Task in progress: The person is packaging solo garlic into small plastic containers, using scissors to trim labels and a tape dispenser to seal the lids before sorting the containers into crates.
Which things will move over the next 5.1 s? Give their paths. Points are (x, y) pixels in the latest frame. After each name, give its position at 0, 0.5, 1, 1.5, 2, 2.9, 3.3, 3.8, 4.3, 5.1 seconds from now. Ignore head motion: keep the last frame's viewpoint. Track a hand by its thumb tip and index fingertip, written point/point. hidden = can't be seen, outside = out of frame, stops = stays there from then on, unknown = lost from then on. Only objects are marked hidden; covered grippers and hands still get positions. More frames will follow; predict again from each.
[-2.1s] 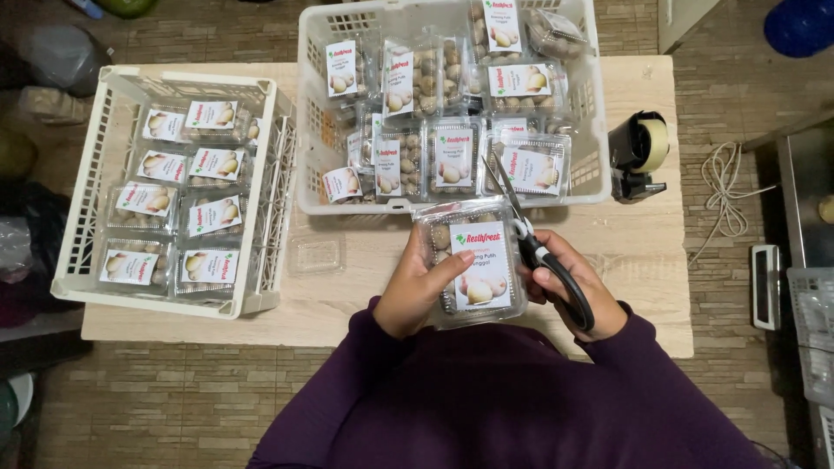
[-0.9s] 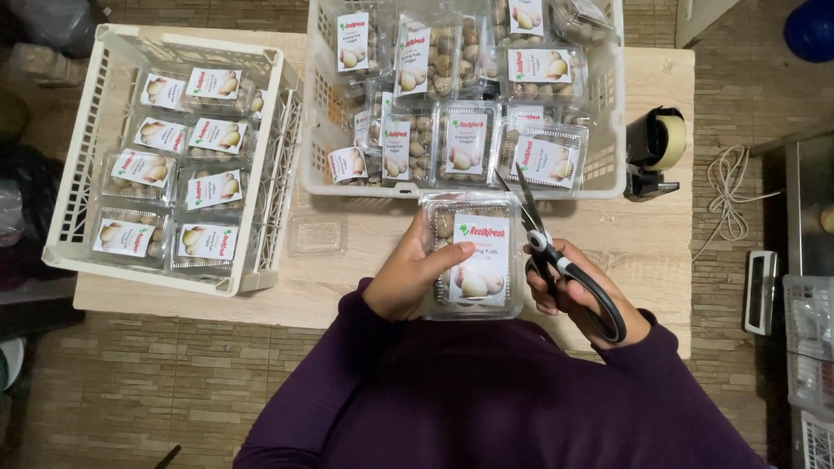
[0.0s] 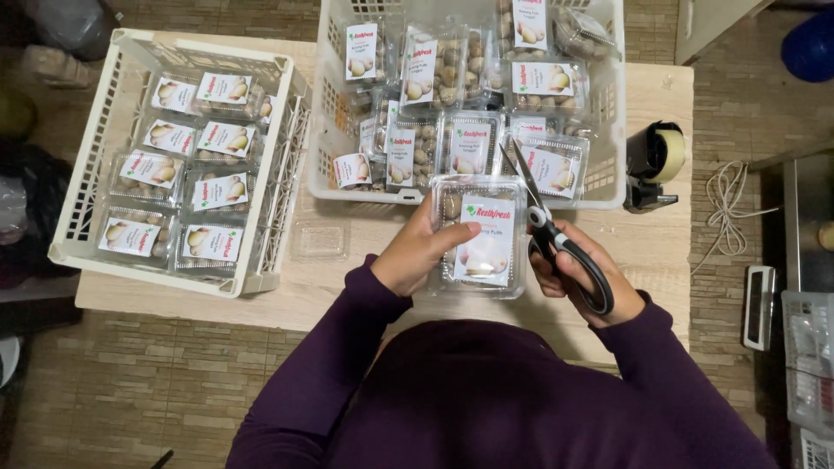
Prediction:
black-handled scissors: (543, 225) (537, 199) (534, 197) (518, 190) (540, 141) (480, 178) (479, 178) (482, 182) (482, 187) (500, 152)
clear labeled garlic container: (480, 237) (470, 212) (465, 214) (468, 258) (453, 163) (390, 152) (398, 156) (397, 159) (389, 161) (413, 191)
left hand: (467, 228)/(452, 189) (467, 202)/(459, 162) (466, 203)/(460, 165) (478, 244)/(487, 205) (389, 169)/(439, 142) (387, 159)/(384, 142) (396, 167)/(394, 152) (394, 170)/(393, 155) (383, 164)/(382, 141) (415, 198)/(410, 170)
right hand: (560, 256)/(535, 237) (554, 224)/(533, 210) (551, 220)/(530, 209) (503, 226)/(507, 187) (495, 167)/(531, 139) (483, 207)/(472, 180) (482, 203)/(471, 184) (485, 208)/(474, 191) (488, 211)/(478, 198) (476, 206)/(490, 159)

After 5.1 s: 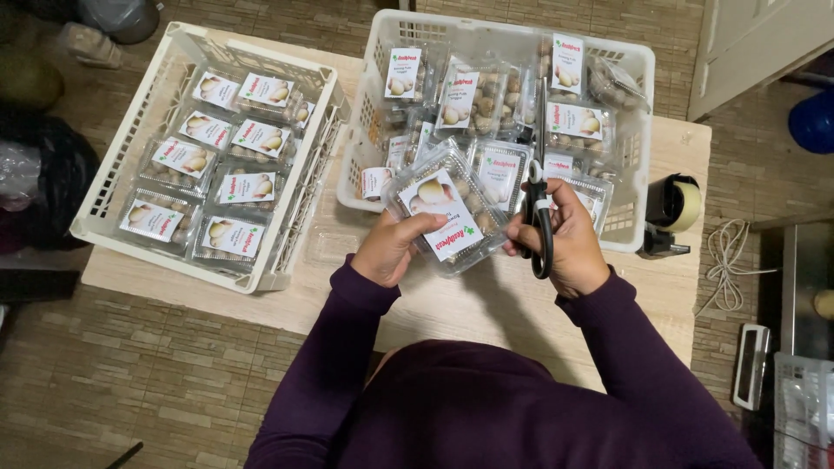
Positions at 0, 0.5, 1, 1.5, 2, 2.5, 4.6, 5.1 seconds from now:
black-handled scissors: (537, 185) (511, 217) (510, 216) (513, 215) (516, 213) (515, 213) hidden hidden
clear labeled garlic container: (447, 211) (452, 219) (461, 232) (466, 233) (468, 236) (467, 238) (200, 110) (198, 120)
left hand: (449, 218)/(446, 190) (451, 225)/(451, 189) (459, 233)/(463, 200) (465, 232)/(466, 200) (466, 234)/(471, 205) (466, 237)/(471, 208) (199, 111)/(189, 119) (194, 130)/(162, 135)
right hand: (508, 233)/(525, 190) (515, 247)/(506, 225) (512, 243)/(504, 223) (512, 238)/(500, 225) stops

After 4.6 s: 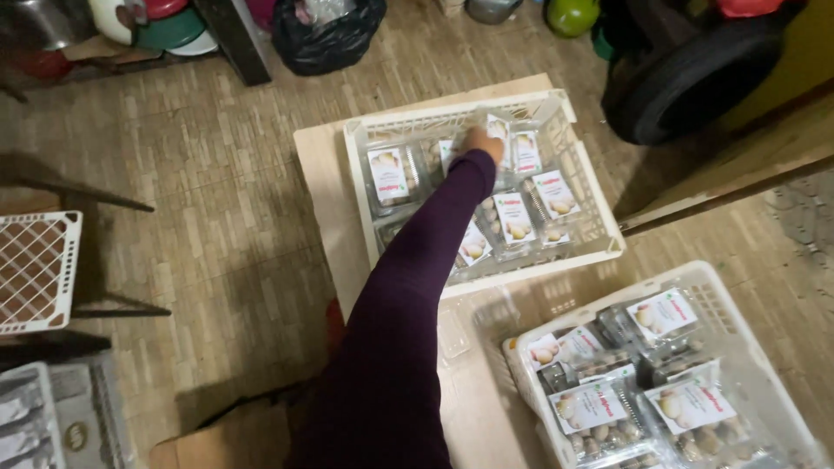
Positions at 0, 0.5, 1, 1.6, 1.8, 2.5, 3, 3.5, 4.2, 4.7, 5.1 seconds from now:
left hand: (497, 140)/(481, 131) (483, 150)/(461, 127) (395, 187)/(397, 174) (468, 397)/(471, 384) outside outside outside outside outside outside outside

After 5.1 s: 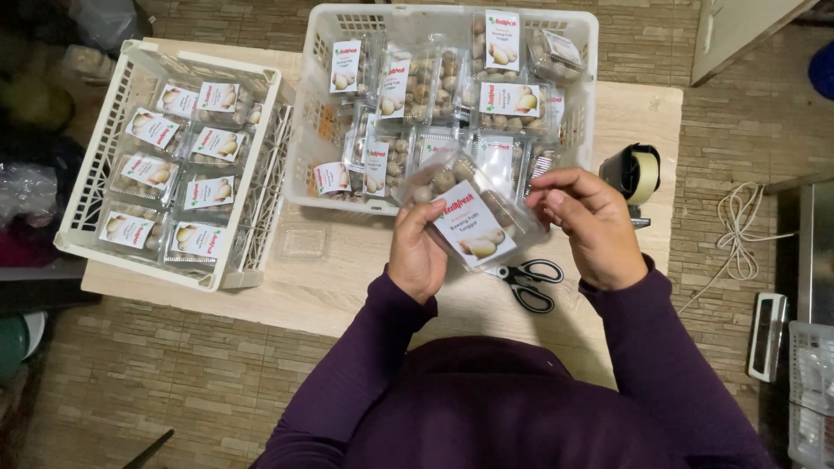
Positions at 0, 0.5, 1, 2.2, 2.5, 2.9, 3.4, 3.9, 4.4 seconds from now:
clear labeled garlic container: (468, 214) (486, 231) (489, 235) (485, 275) (482, 276) (486, 293) (479, 284) (470, 270) (468, 288)
left hand: (439, 201)/(437, 175) (477, 223)/(466, 179) (486, 228)/(473, 184) (490, 257)/(502, 214) (492, 265)/(506, 221) (500, 285)/(512, 238) (500, 270)/(500, 232) (491, 269)/(486, 229) (489, 275)/(509, 242)
right hand: (543, 193)/(535, 181) (525, 204)/(522, 186) (527, 205)/(527, 194) (520, 224)/(508, 232) (508, 228)/(499, 225) (494, 227)/(463, 230) (483, 246)/(486, 219) (493, 223)/(500, 227) (510, 216)/(506, 217)

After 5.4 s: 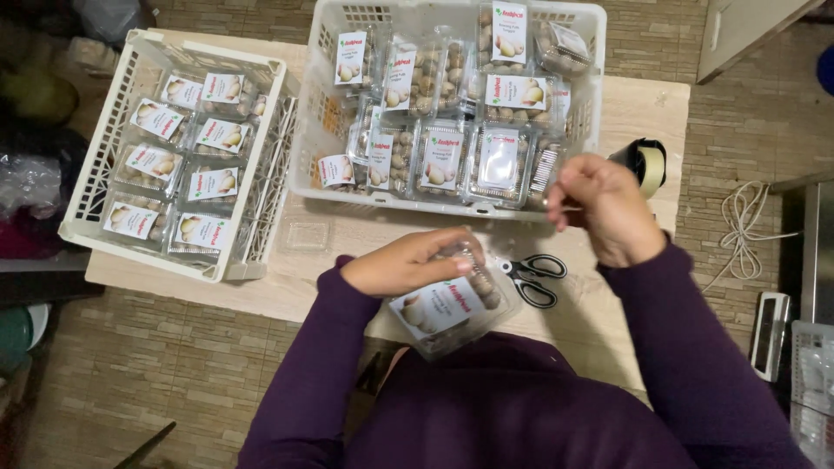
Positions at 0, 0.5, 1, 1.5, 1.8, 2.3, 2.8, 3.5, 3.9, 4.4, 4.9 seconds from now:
clear labeled garlic container: (450, 298) (439, 274) (396, 258) (388, 267) (388, 269) (448, 266) (458, 274) (418, 212) (412, 203) (413, 208) (408, 202)
left hand: (474, 260)/(488, 256) (441, 233)/(456, 213) (385, 215)/(400, 198) (370, 227)/(384, 215) (370, 233)/(384, 220) (434, 229)/(446, 209) (445, 234)/(460, 214) (365, 194)/(379, 179) (356, 196)/(364, 175) (360, 194)/(366, 173) (386, 177)/(357, 175)
right hand: (553, 183)/(550, 187) (618, 196)/(616, 192) (654, 210)/(650, 219) (589, 187)/(602, 188) (581, 197)/(593, 199) (545, 207)/(543, 190) (488, 208)/(470, 204) (494, 236)/(490, 207) (482, 246)/(482, 209) (486, 240)/(484, 219) (514, 260)/(520, 229)

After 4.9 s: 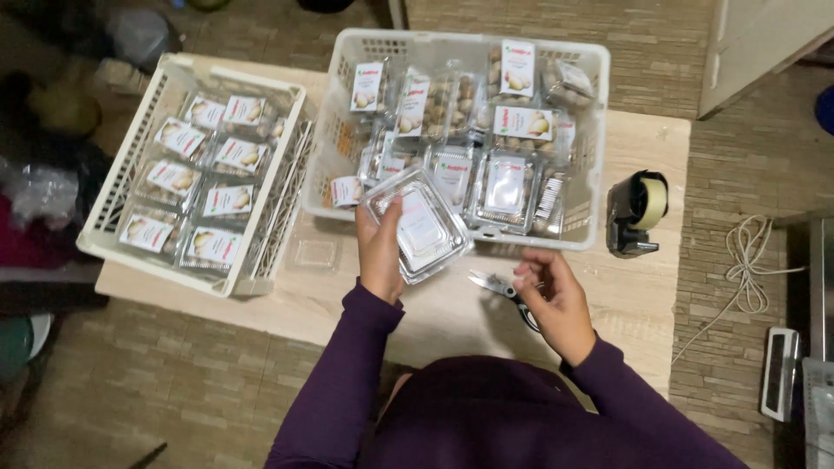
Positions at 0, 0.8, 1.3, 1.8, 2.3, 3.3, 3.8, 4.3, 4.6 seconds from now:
clear labeled garlic container: (417, 224) (470, 203) stops
strip of clear tape: hidden hidden (642, 239) (628, 283) (626, 285) (522, 243) (480, 190) (480, 160) (477, 154)
left hand: (398, 199)/(369, 197) (612, 295)/(619, 277) (639, 251)/(637, 245) (620, 256)/(621, 244) (629, 262)/(627, 262) (504, 234)/(496, 225) (457, 174)/(460, 170) (455, 146)/(433, 125) (449, 141)/(448, 140)
right hand: (519, 283)/(525, 254) (634, 233)/(632, 236) (642, 249)/(640, 249) (622, 301)/(618, 305) (622, 303)/(619, 305) (537, 250)/(541, 248) (502, 201)/(512, 208) (501, 174)/(509, 164) (505, 162)/(508, 159)

